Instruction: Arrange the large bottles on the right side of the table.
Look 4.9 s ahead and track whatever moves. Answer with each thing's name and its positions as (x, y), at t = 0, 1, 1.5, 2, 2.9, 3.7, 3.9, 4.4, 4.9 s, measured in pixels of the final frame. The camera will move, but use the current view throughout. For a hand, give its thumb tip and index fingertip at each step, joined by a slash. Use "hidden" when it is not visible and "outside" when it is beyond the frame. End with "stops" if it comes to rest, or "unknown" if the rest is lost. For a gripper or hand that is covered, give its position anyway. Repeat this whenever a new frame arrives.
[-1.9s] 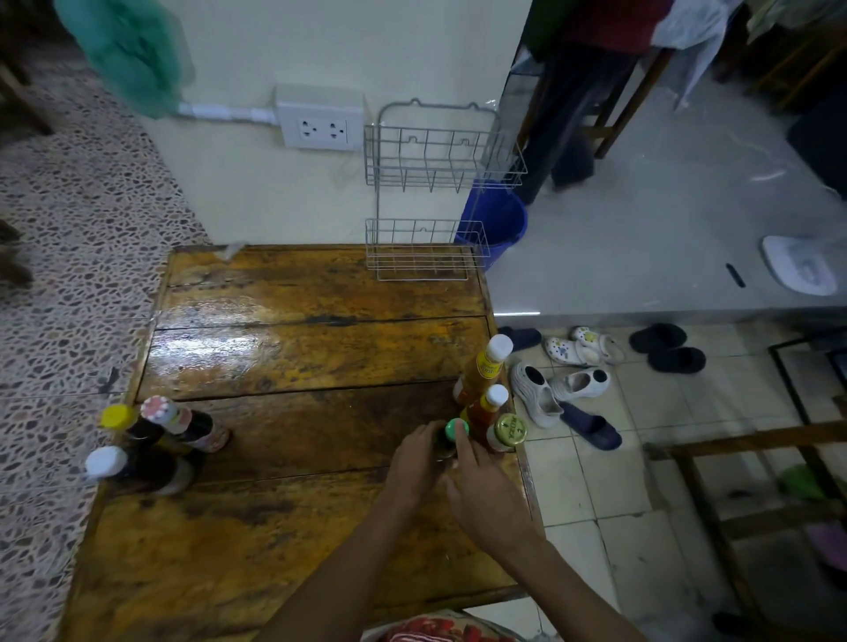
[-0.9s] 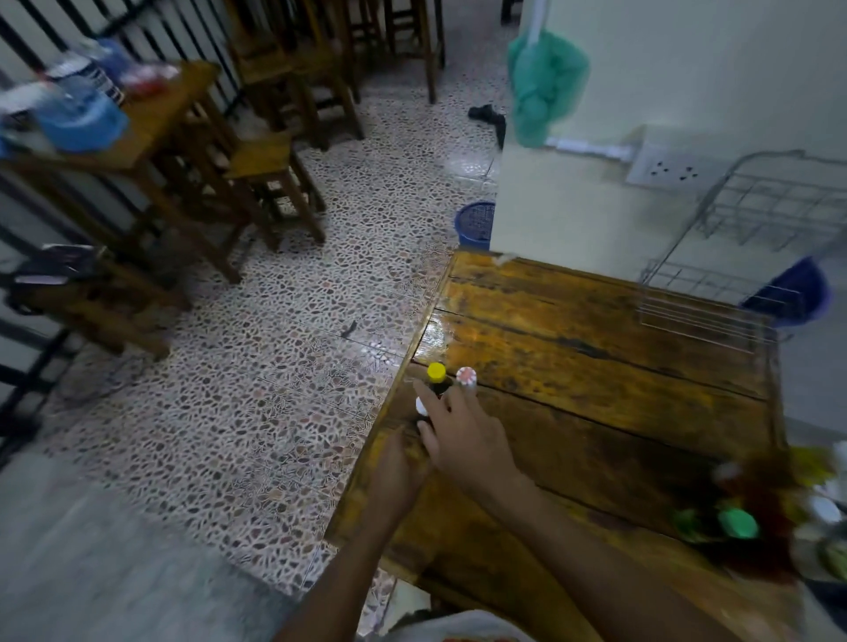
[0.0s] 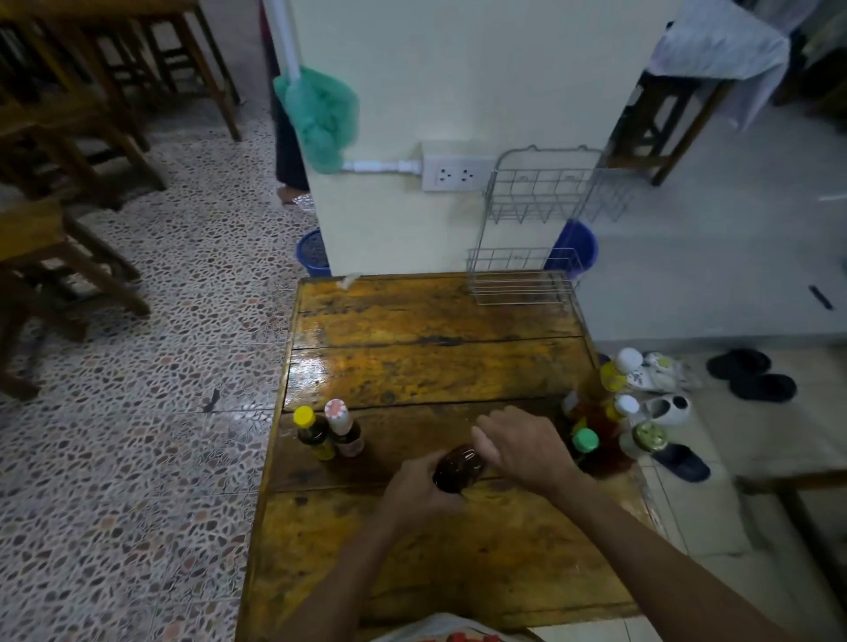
dark sauce bottle with white cap: (459, 467) (459, 490) (460, 488) (480, 488) (557, 401) (564, 403) stops
dark bottle with pink-and-white cap: (344, 430) (344, 430) (344, 430) (344, 430) (344, 430) (344, 430) (344, 430) (344, 432) (419, 458)
left hand: (465, 504)/(465, 460) (450, 523)/(451, 483) (453, 518)/(452, 483) (484, 514)/(473, 479) (584, 415)/(567, 389) (482, 446)/(458, 424) (408, 466)/(383, 453) (368, 471)/(345, 453) (426, 489)/(409, 467)
right hand: (474, 430)/(494, 444) (484, 463)/(489, 471) (482, 456)/(498, 480) (501, 461)/(516, 491) (604, 390)/(582, 373) (503, 390)/(499, 384) (401, 405)/(393, 390) (329, 426)/(331, 408) (426, 421)/(439, 427)

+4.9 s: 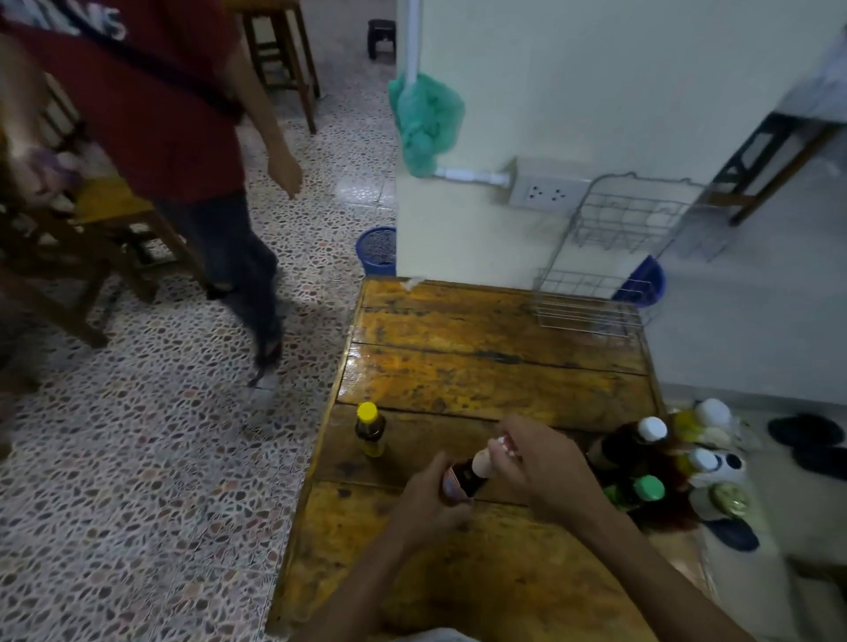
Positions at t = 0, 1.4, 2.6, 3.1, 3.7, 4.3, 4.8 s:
dark bottle with pink-and-white cap: (471, 474) (496, 506) (498, 522) (504, 533) (595, 524) (620, 503) (617, 473)
left hand: (477, 508)/(462, 482) (483, 524)/(476, 489) (487, 546)/(476, 492) (475, 546)/(475, 505) (599, 556)/(583, 518) (625, 530)/(613, 493) (643, 483)/(613, 461)
right hand: (494, 440)/(507, 448) (549, 477)/(563, 503) (551, 484)/(566, 518) (555, 529)/(564, 562) (600, 515)/(621, 520) (668, 553)/(667, 494) (664, 523)/(651, 464)

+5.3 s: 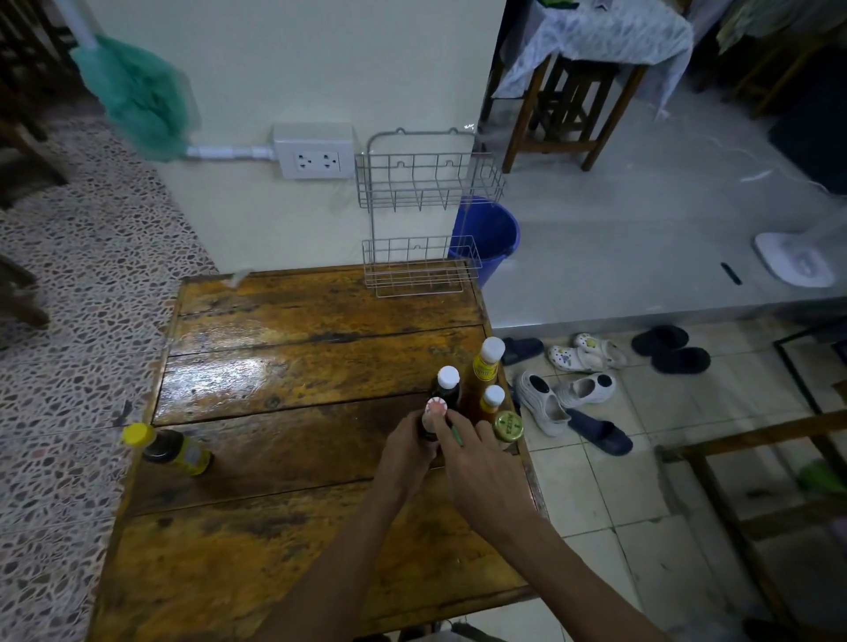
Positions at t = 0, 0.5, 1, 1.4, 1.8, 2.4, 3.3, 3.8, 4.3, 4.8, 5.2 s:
dark bottle with yellow cap and label: (169, 449) (169, 449) (201, 460) (225, 468) (299, 504) (292, 473) (299, 475) (305, 484) (314, 485) (297, 476) (290, 498)
left hand: (441, 441)/(432, 412) (309, 482)/(284, 456) (150, 455)/(166, 452) (237, 486)/(239, 451) (282, 531)/(284, 493) (292, 493)/(279, 475) (293, 513)/(291, 501) (301, 518)/(289, 511) (299, 507)/(283, 485) (308, 516)/(296, 502) (294, 483)/(306, 503)
right hand: (456, 466)/(440, 407) (309, 483)/(301, 431) (119, 459)/(117, 422) (200, 428)/(221, 430) (316, 457)/(319, 478) (294, 438)/(324, 449) (302, 431)/(328, 448) (327, 438)/(344, 465) (338, 452)/(349, 473) (316, 408)/(329, 431) (310, 404)/(326, 427)

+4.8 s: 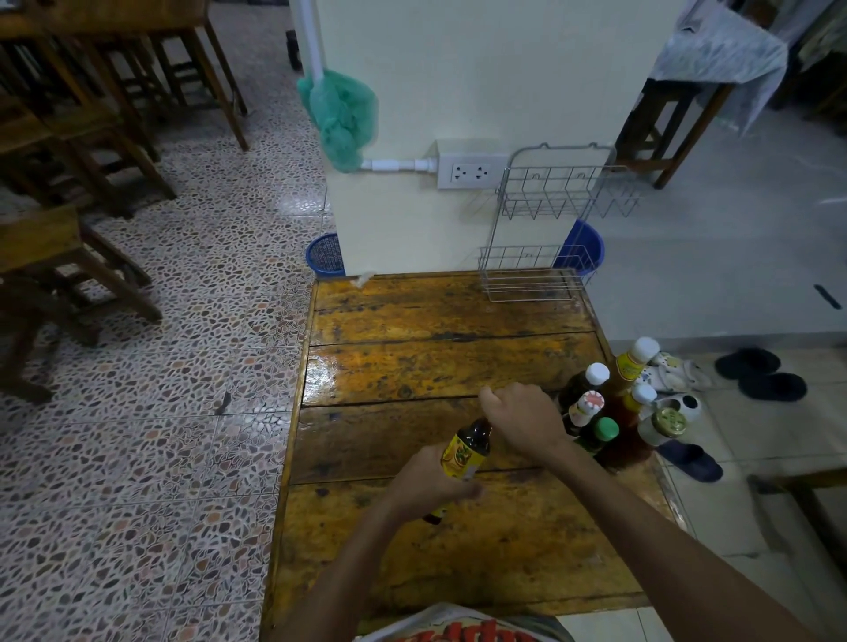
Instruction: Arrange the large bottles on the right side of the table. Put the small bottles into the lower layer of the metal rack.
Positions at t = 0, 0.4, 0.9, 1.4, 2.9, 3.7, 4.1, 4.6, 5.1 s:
dark bottle with pink-and-white cap: (581, 412) (581, 412) (581, 412) (581, 412) (530, 429) (560, 223) (538, 249) (517, 242) (515, 241)
dark bottle with yellow cap and label: (463, 455) (465, 474) (474, 465) (508, 429) (465, 426) (502, 239) (505, 254) (497, 241) (496, 239)
left hand: (491, 489)/(473, 476) (487, 455)/(487, 477) (480, 447)/(489, 456) (522, 440)/(493, 416) (474, 439)/(462, 410) (513, 254)/(505, 237) (509, 262)/(501, 245) (499, 247)/(487, 239) (499, 246)/(487, 240)
right hand: (484, 393)/(500, 414) (485, 388)/(509, 408) (479, 390)/(502, 425) (569, 459)/(595, 436) (523, 437)/(537, 417) (564, 236)/(562, 220) (541, 258)/(538, 240) (518, 247)/(519, 240) (516, 246)/(520, 230)

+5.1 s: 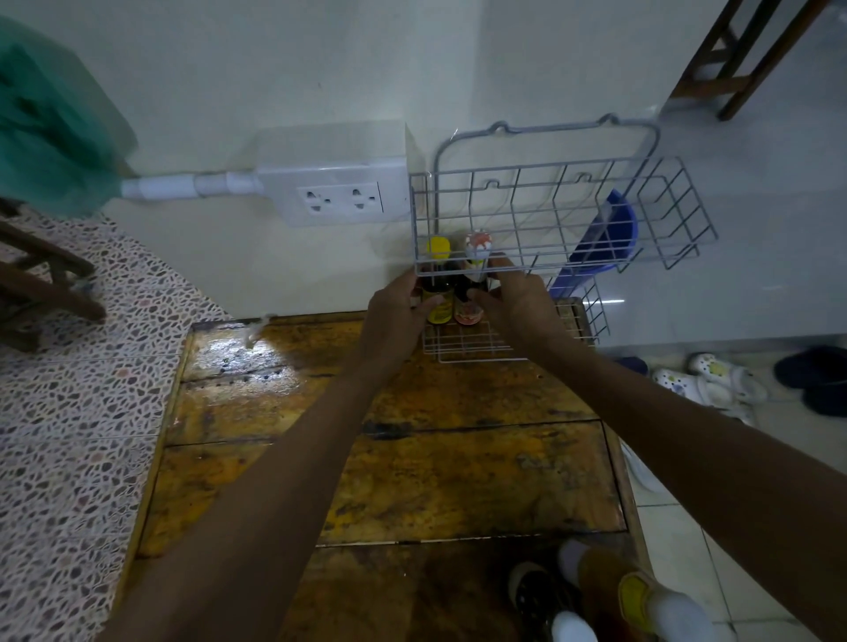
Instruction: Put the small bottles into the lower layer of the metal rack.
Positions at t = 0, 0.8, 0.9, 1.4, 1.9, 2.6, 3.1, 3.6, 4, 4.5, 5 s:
small green-capped bottle: outside outside outside outside outside outside outside outside outside (660, 423) (564, 312)
dark sauce bottle with white cap: (545, 602) (545, 602) (545, 602) (545, 602) (545, 602) (546, 610) (521, 634) (494, 634) (458, 614) (482, 355) (506, 313)
left hand: (440, 296)/(425, 279) (434, 302)/(422, 277) (433, 299)/(423, 277) (424, 359)/(393, 332) outside outside/(545, 572) outside/(522, 586) outside/(497, 581) (465, 637)/(463, 563) (503, 382)/(482, 317) (523, 331)/(493, 288)
right hand: (471, 293)/(481, 262) (464, 292)/(482, 259) (464, 291)/(483, 261) (526, 328)/(555, 312) outside outside outside outside outside (615, 467)/(655, 376) (547, 324)/(562, 293)

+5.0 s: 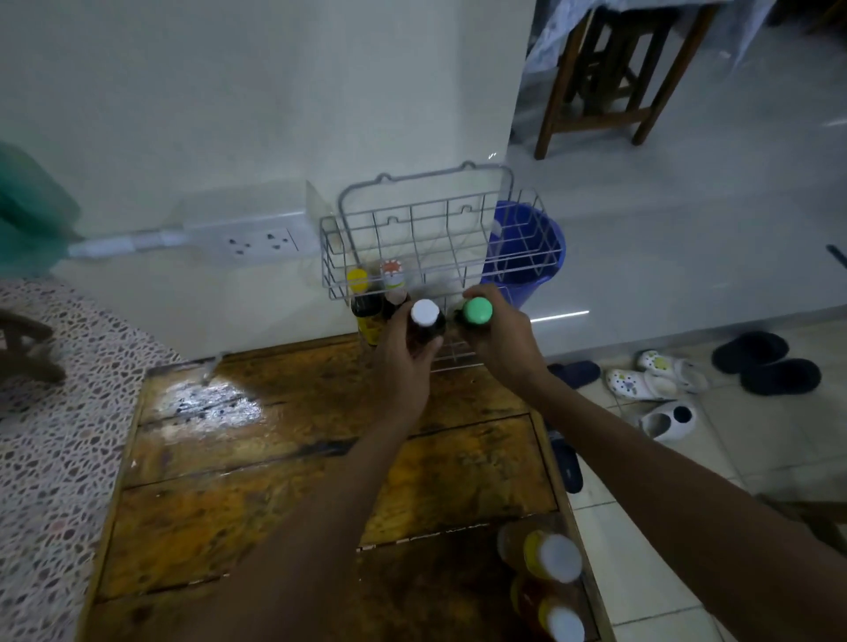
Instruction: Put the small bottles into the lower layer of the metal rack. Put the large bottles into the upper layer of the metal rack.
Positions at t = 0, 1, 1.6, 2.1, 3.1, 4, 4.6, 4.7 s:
small green-capped bottle: (472, 319) (458, 303) stops
dark sauce bottle with white cap: (425, 326) (432, 297) stops
small red sauce bottle with white cap: (545, 612) (545, 612) (545, 612) (545, 612) (569, 618) (522, 305) (490, 289) (491, 290)
left hand: (441, 340)/(413, 305) (431, 324)/(427, 332) (430, 324)/(426, 336) (454, 468)/(442, 447) outside/(542, 606) (500, 353)/(494, 296) (487, 333)/(473, 290) (488, 332)/(473, 290)
right hand: (459, 331)/(468, 303) (459, 319)/(467, 293) (467, 320)/(476, 301) (577, 483)/(582, 461) outside/(581, 613) (525, 322)/(532, 294) (493, 289)/(494, 279) (492, 290)/(493, 278)

